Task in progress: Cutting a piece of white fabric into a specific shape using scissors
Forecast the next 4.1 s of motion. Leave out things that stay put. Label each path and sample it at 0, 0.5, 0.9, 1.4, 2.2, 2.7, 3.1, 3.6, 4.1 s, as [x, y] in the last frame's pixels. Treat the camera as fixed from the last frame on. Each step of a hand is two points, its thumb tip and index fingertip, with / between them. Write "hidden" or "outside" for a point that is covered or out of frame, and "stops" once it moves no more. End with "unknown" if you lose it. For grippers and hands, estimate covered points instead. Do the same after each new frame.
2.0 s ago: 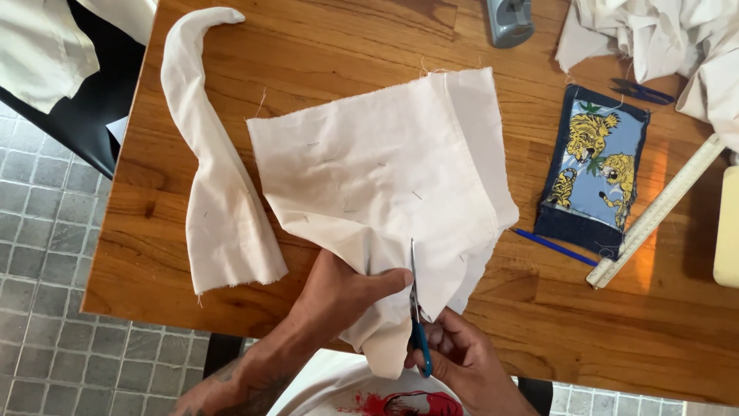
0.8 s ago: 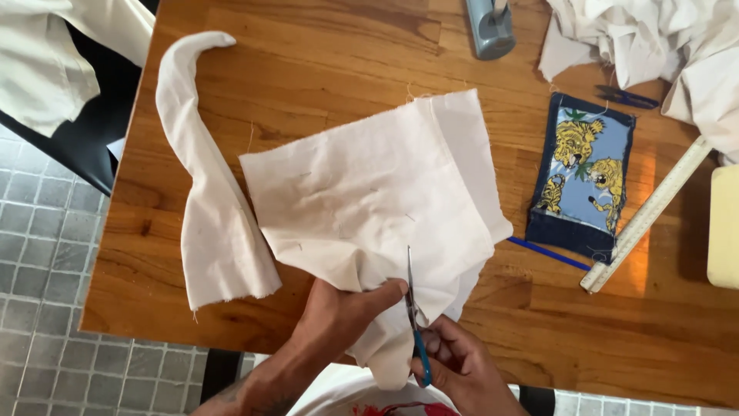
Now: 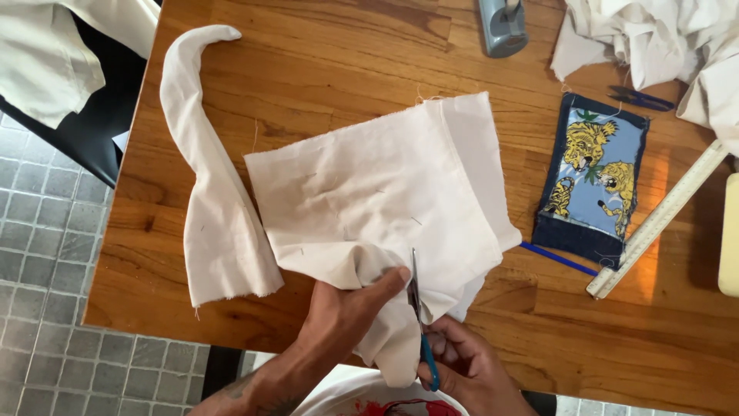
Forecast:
left hand: [401, 270]/[390, 268] [400, 274]/[390, 280] [400, 275]/[390, 280] [396, 275]/[389, 273] [408, 278]/[390, 252] [405, 282]/[386, 244] [399, 284]/[384, 244] [394, 282]/[382, 255] [392, 287]/[376, 259]
right hand: [417, 367]/[410, 337] [417, 354]/[415, 326] [417, 354]/[414, 329] [427, 357]/[415, 321] [425, 357]/[412, 319] [431, 357]/[417, 321] [426, 359]/[412, 318] [418, 358]/[409, 316] [426, 352]/[410, 311]

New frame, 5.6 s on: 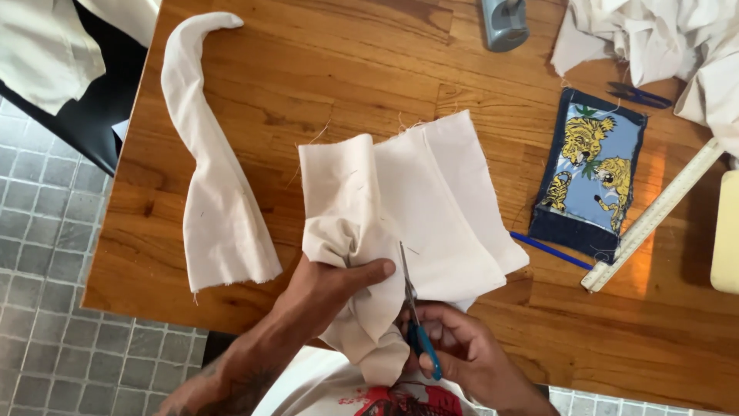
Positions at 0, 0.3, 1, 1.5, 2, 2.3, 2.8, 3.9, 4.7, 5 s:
blue-handled scissors: [413, 314] [414, 308] [418, 312] [410, 309] [414, 308] [414, 306] [482, 360] [445, 307] [446, 311] [452, 309]
pinned white fabric piece: [395, 240] [396, 237] [392, 238] [383, 236] [382, 238] [385, 236] [415, 244] [429, 255] [428, 259] [430, 262]
left hand: [392, 266]/[383, 243] [392, 268]/[384, 249] [388, 274]/[386, 253] [371, 247]/[370, 232] [373, 257]/[370, 241] [374, 258]/[366, 235] [409, 255]/[426, 246] [432, 268]/[435, 257] [431, 274]/[434, 262] [435, 287]/[437, 278]
right hand: [421, 356]/[404, 317] [422, 351]/[407, 308] [427, 356]/[414, 314] [419, 354]/[404, 310] [425, 352]/[411, 310] [425, 348]/[408, 312] [523, 396]/[480, 379] [450, 359]/[433, 311] [449, 365]/[435, 318] [453, 365]/[440, 310]

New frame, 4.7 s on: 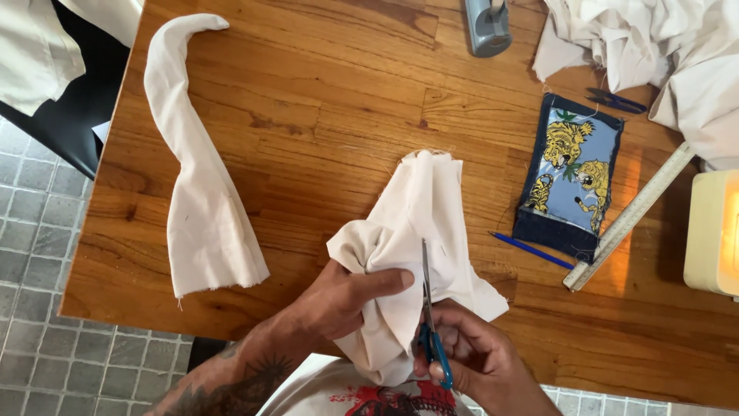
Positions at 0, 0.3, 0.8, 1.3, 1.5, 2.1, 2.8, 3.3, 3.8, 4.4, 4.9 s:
blue-handled scissors: [428, 314] [434, 313] [426, 317] [425, 316] [425, 315] [426, 314] [425, 313] [427, 313] [424, 309] [434, 314] [442, 325]
pinned white fabric piece: [410, 263] [412, 266] [407, 268] [408, 266] [408, 265] [408, 263] [402, 249] [409, 261] [406, 259] [397, 261] [400, 275]
left hand: [413, 279]/[417, 266] [417, 291]/[419, 282] [418, 280]/[414, 276] [416, 282]/[415, 271] [415, 278]/[412, 272] [414, 288]/[412, 277] [406, 280]/[405, 243] [416, 266]/[402, 250] [414, 264]/[402, 249] [328, 252]/[358, 247] [372, 260]/[386, 235]
right hand: [431, 368]/[418, 321] [434, 368]/[422, 313] [427, 369]/[418, 315] [424, 364]/[416, 310] [426, 365]/[416, 315] [428, 364]/[416, 319] [421, 362]/[413, 317] [428, 361]/[414, 314] [421, 353]/[411, 308] [430, 365]/[426, 316] [443, 372]/[430, 326]

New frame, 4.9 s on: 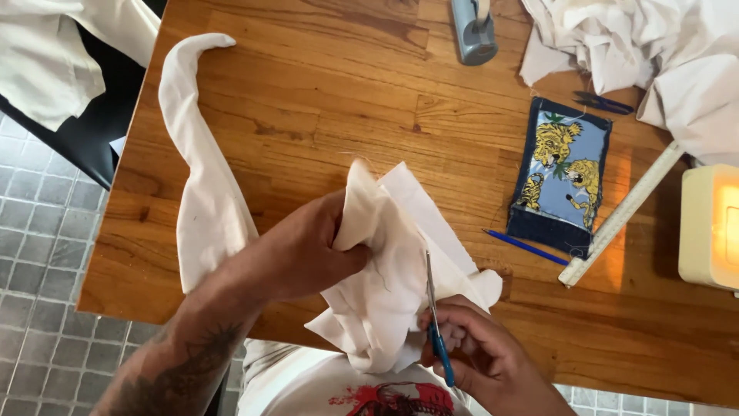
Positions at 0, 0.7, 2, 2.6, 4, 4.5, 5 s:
left hand: [366, 257]/[379, 235] [415, 277]/[408, 249] [414, 278]/[397, 262] [418, 261]/[395, 252] [420, 261]/[401, 249] [421, 269]/[407, 247] [424, 277]/[411, 248]
right hand: [436, 366]/[423, 321] [423, 371]/[415, 320] [424, 363]/[415, 317] [423, 363]/[414, 310] [425, 360]/[416, 311] stops

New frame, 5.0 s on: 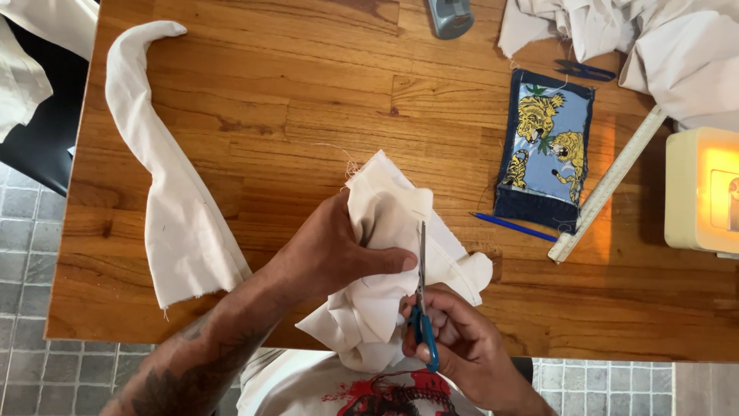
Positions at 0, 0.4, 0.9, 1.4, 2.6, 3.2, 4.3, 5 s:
blue-handled scissors: [420, 299] [421, 299] [421, 301] [422, 297] [426, 306] [427, 312] [429, 306] [435, 310]
left hand: [416, 266]/[400, 237] [414, 268]/[382, 257] [410, 280]/[387, 266] [411, 250]/[390, 260] [414, 263]/[399, 264] [409, 269]/[401, 267] [409, 255]/[410, 256] [412, 268]/[408, 270]
right hand: [421, 350]/[414, 300] [421, 348]/[414, 301] [423, 350]/[417, 296] [420, 347]/[413, 301] [424, 352]/[414, 309] [427, 359]/[417, 327] [427, 351]/[420, 308] [434, 360]/[421, 311]

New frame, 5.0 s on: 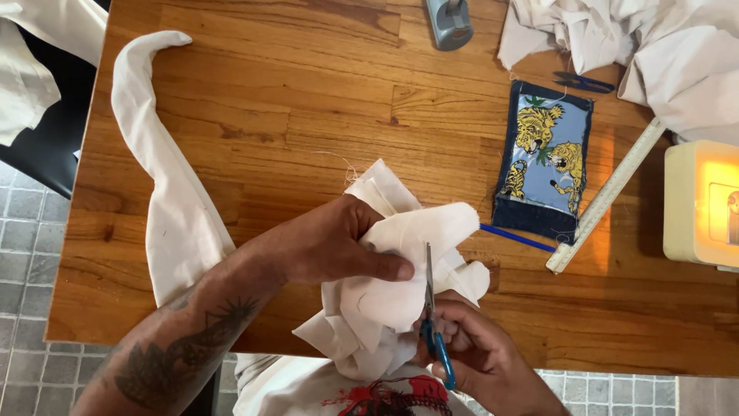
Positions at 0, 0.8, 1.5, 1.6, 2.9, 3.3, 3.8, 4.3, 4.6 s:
blue-handled scissors: [431, 318] [441, 328] [444, 327] [442, 323] [435, 311] [438, 309] [436, 315] [440, 317] [439, 322]
left hand: [407, 276]/[404, 277] [404, 274]/[402, 276] [405, 264]/[412, 258] [406, 270]/[411, 249] [418, 281]/[413, 235] [417, 276]/[415, 231] [417, 278]/[414, 236] [414, 278]/[416, 230] [418, 284]/[421, 230]
right hand: [429, 368]/[417, 319] [446, 377]/[428, 328] [445, 376]/[431, 332] [443, 374]/[430, 329] [438, 358]/[426, 311] [444, 359]/[432, 308] [441, 368]/[425, 315] [443, 368]/[429, 321] [445, 374]/[430, 319]

